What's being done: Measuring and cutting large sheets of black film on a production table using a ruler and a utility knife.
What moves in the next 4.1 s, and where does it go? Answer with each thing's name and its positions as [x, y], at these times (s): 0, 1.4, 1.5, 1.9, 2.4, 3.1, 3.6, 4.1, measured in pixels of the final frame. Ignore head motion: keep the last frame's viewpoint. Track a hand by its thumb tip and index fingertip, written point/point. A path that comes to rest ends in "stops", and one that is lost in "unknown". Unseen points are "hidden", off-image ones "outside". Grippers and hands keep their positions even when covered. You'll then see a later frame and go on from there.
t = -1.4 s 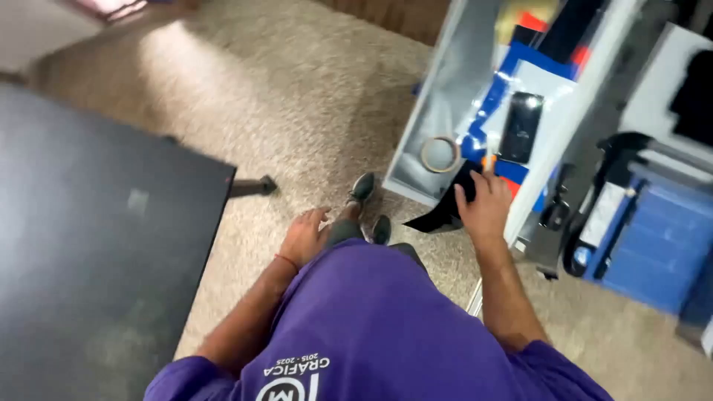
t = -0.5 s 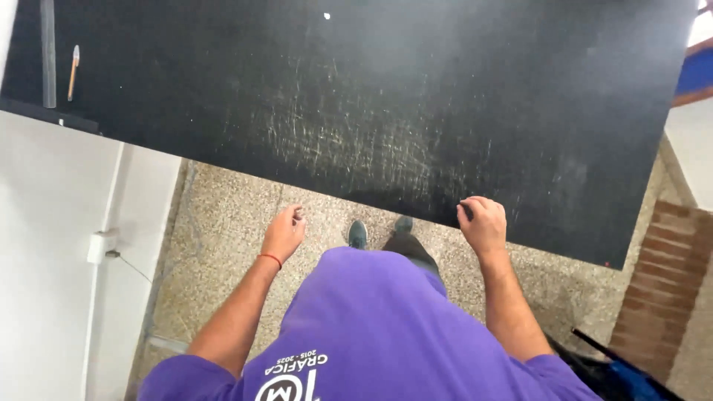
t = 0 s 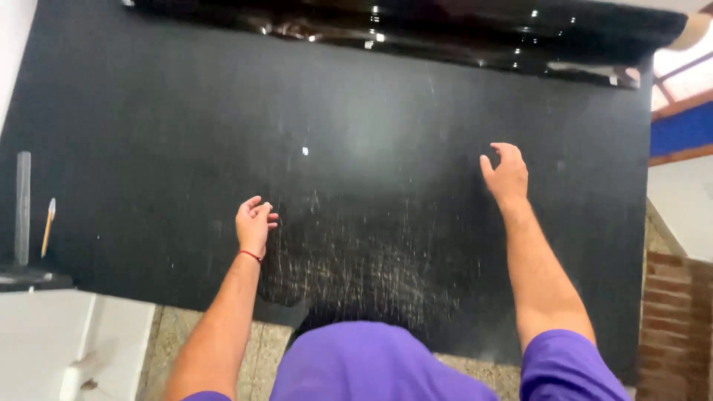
glossy black film sheet on a roll: [390, 31] [354, 21] [355, 21] [355, 27] [360, 40] [366, 123] [357, 192] [363, 248]
left hand: [268, 204]/[259, 199] [204, 21]/[207, 28] [197, 26]/[204, 31] [194, 32]/[201, 41] [179, 46]/[187, 57] [169, 138]/[178, 151] [169, 213]/[174, 222] [182, 273]/[182, 275]
right hand: [484, 157]/[492, 145] [528, 66]/[521, 70] [530, 65]/[520, 67] [539, 74]/[529, 77] [558, 95]/[547, 104] [557, 189]/[546, 192] [546, 261]/[535, 275] [518, 320]/[517, 324]

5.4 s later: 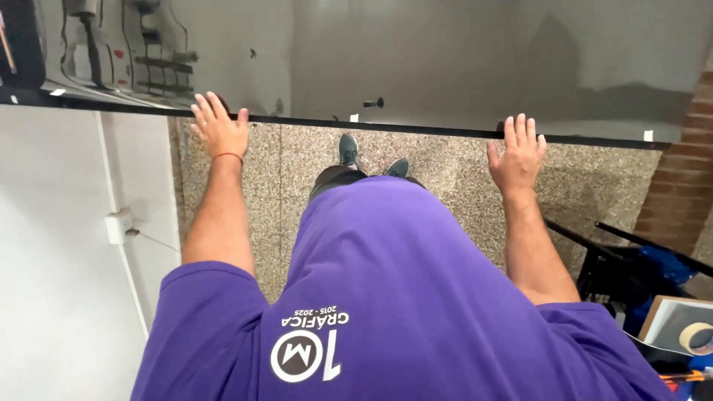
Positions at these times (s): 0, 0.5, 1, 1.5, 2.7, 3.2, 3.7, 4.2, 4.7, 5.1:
glossy black film sheet on a roll: [368, 58] [368, 70] [369, 49] [384, 31] outside outside outside outside outside outside
left hand: [245, 111]/[209, 93] [256, 116]/[218, 103] [252, 110]/[210, 96] [246, 111]/[203, 101] [330, 102]/[300, 61] [323, 87]/[293, 44] [321, 91]/[293, 55] [260, 100]/[234, 84] [185, 100]/[159, 92] [157, 96]/[131, 86]
right hand: [488, 141]/[508, 117] [491, 146]/[512, 122] [510, 124]/[538, 104] [515, 126]/[544, 109] outside unknown

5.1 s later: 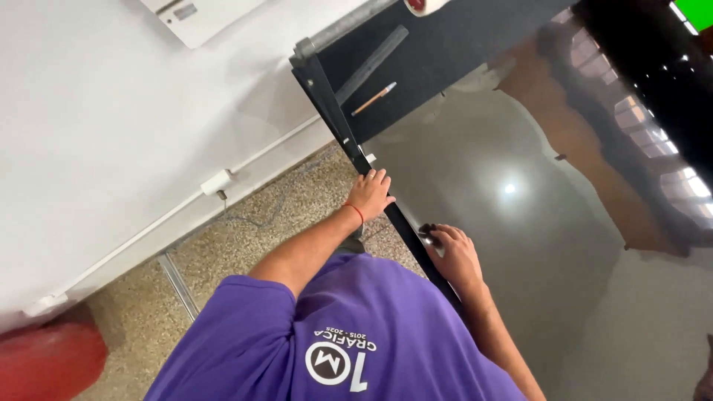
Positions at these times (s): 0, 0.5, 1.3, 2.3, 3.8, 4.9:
glossy black film sheet on a roll: [546, 212] [530, 182] [523, 194] [514, 194] [522, 282] [538, 310]
left hand: [394, 198]/[388, 176] [377, 192]/[376, 171] [368, 194]/[374, 170] [367, 195]/[370, 172] [503, 349]/[504, 347] [513, 360]/[507, 351]
right hand: [426, 247]/[431, 233] [383, 184]/[386, 175] [368, 165]/[367, 156] [370, 166]/[370, 161] [547, 383]/[554, 383] [530, 380]/[552, 382]

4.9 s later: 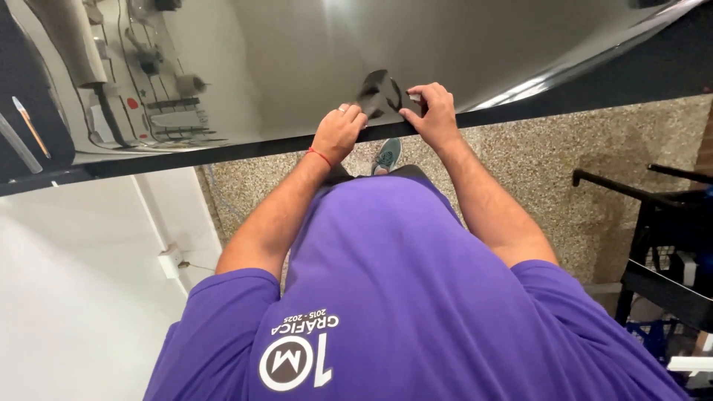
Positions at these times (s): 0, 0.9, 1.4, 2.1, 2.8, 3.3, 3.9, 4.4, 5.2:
glossy black film sheet on a roll: [323, 67] [289, 41] [367, 11] outside outside outside outside outside outside
small white tape tab: hidden [418, 97] [667, 47] [701, 61] [697, 57] [696, 33] [699, 33] [697, 34] outside
small white tape tab: hidden hidden outside [712, 77] [703, 83] hidden hidden outside outside
left hand: [369, 123]/[360, 123] [358, 140]/[353, 138] [409, 110]/[398, 104] [669, 84]/outside [654, 91]/outside [646, 87]/outside [647, 86]/outside [644, 88]/outside outside
right hand: [400, 113]/[408, 93] [407, 109]/[415, 91] [663, 51]/[667, 42] [692, 85]/[695, 86] [682, 95]/[685, 82] outside [681, 81]/[685, 77] [696, 116]/[698, 111] outside/[712, 182]

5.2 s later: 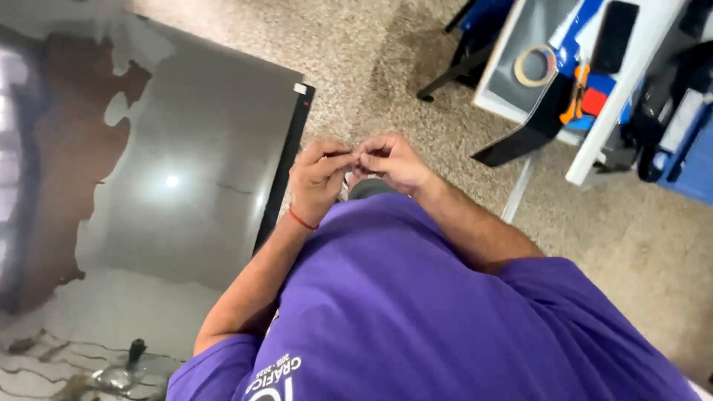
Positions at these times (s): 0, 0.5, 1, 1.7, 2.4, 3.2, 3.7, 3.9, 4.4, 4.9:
masking tape roll: [535, 66] [535, 66] [530, 64] [523, 105] [379, 267] outside outside outside outside outside
small white tape tab: [355, 154] [442, 188] hidden hidden hidden hidden hidden hidden hidden hidden
left hand: [351, 160]/[358, 159] [445, 190]/[442, 191] [498, 124]/[525, 109] [526, 125]/[528, 119] [392, 299]/[384, 300] outside outside outside outside outside
right hand: [358, 160]/[357, 159] [441, 191]/[431, 190] [520, 99]/[528, 77] [519, 133]/[518, 111] [393, 292]/[389, 293] outside outside outside outside outside

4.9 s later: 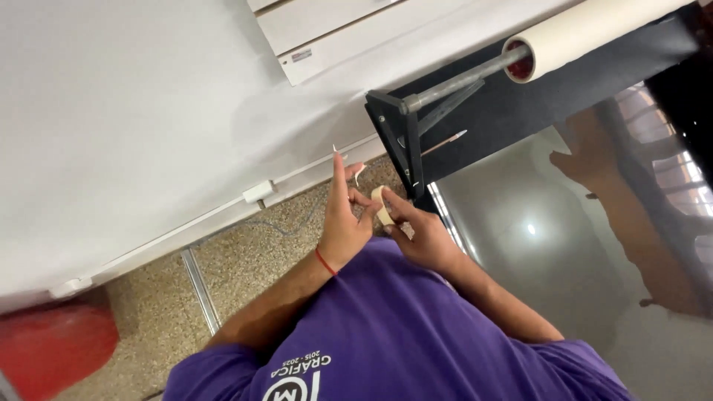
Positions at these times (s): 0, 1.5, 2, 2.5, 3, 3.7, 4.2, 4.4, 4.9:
masking tape roll: [384, 207] [462, 147] [462, 147] [462, 147] [462, 147] hidden hidden hidden hidden
long metal ruler: hidden outside outside outside [630, 329] [553, 239] [517, 204] [514, 203] [504, 205]
torn masking tape piece: [335, 149] [299, 86] [265, 107] [283, 126] [424, 185] [434, 218] [439, 199] [435, 200] [429, 202]
torn masking tape piece: [359, 175] hidden hidden hidden [438, 217] hidden hidden hidden hidden
torn masking tape piece: hidden [338, 134] [298, 159] [293, 171] [420, 232] hidden hidden hidden hidden
left hand: [380, 203]/[333, 160] [339, 137]/[283, 79] [316, 158]/[250, 103] [319, 180]/[269, 123] [436, 276]/[419, 188] [455, 269]/[435, 221] [453, 230]/[445, 200] [449, 231]/[440, 199] [447, 234]/[434, 204]
right hand: [385, 230]/[392, 185] [466, 109]/[466, 106] outside [342, 27]/outside [627, 317]/[700, 338] [583, 225]/[590, 222] [558, 185]/[575, 182] [549, 183]/[566, 181] [549, 186]/[553, 183]

